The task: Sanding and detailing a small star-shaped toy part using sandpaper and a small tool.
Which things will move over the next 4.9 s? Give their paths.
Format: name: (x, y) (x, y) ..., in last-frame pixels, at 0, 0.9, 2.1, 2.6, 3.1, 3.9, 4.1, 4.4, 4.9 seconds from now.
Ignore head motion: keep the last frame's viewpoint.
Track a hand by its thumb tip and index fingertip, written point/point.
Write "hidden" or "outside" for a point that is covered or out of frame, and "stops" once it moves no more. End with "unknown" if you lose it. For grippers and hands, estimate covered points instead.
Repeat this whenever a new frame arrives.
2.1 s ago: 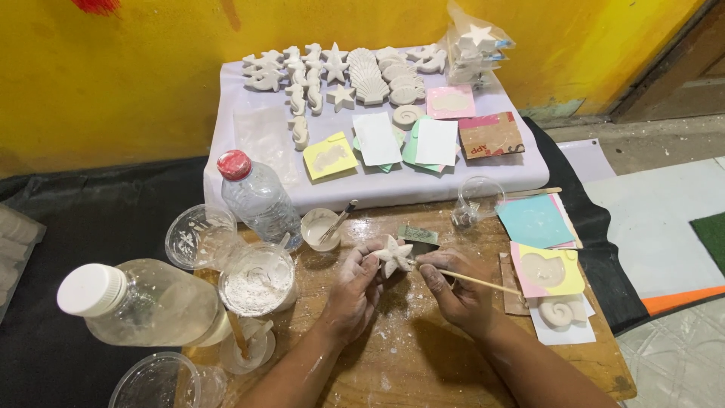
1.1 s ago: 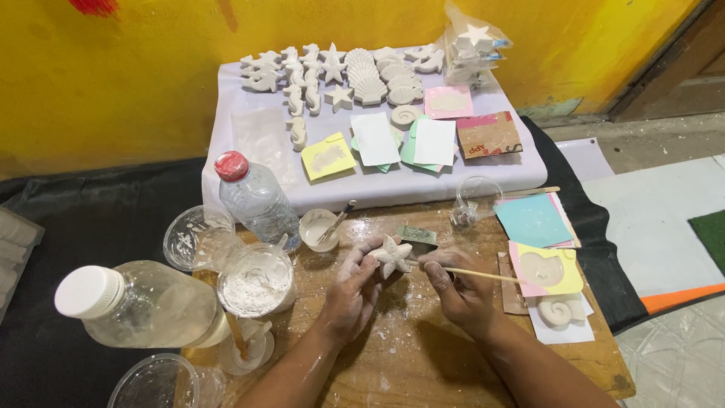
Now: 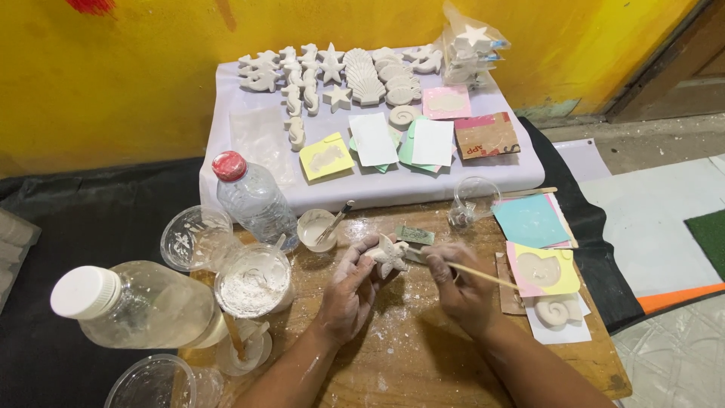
thin wooden-handled brush: (462, 267) (461, 272) (450, 282) (452, 289) (457, 285) (466, 276) (472, 272) (463, 271) (466, 273)
left hand: (368, 260)/(379, 239) (368, 261)/(376, 240) (367, 259)/(376, 238) (372, 263)/(377, 239) (382, 272)/(380, 237) (389, 279)/(386, 243) (385, 274)/(387, 242) (375, 264)/(381, 237) (368, 263)/(375, 236)
right hand: (433, 263)/(425, 264) (425, 270)/(418, 267) (415, 281)/(405, 277) (414, 285)/(406, 278) (424, 278)/(412, 270) (434, 265)/(426, 256) (438, 261)/(431, 252) (435, 266)/(427, 260) (438, 271)/(427, 268)

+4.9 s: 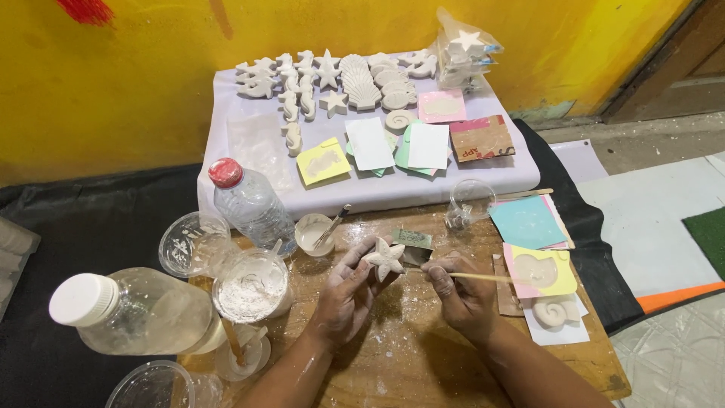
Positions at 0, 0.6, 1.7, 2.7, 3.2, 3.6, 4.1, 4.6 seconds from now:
left hand: (366, 267)/(372, 240) (367, 265)/(373, 239) (369, 267)/(373, 240) (371, 266)/(379, 239) (374, 269)/(380, 240) (381, 275)/(381, 243) (392, 283)/(387, 245) (393, 283)/(388, 246)
right hand: (435, 274)/(424, 272) (424, 279)/(412, 276) (421, 279)/(412, 281) (424, 272)/(415, 261) (425, 277)/(416, 272) (428, 276)/(418, 266) (429, 274)/(420, 267) (422, 279)/(411, 279)

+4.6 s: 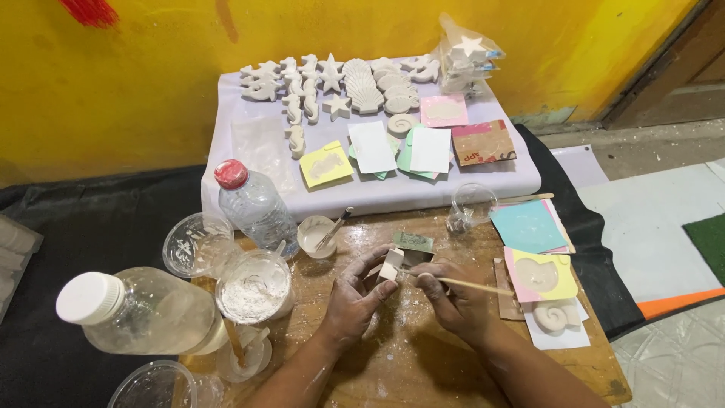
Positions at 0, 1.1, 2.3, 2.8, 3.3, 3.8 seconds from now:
white plaster starfish: (389, 266) (384, 262) (377, 257) (379, 255) (385, 263) (433, 267)
thin wooden-handled brush: (457, 282) (540, 196) (482, 187) stops
left hand: (395, 284)/(390, 248) (366, 263)/(375, 244) (384, 272)/(372, 240) (379, 268)/(363, 237) (394, 276)/(372, 243) (407, 280)/(403, 255)
right hand: (424, 281)/(413, 281) (548, 204)/(571, 166) (479, 167)/(485, 180) (503, 169)/(564, 146) (390, 294)/(392, 239) (434, 291)/(425, 245)

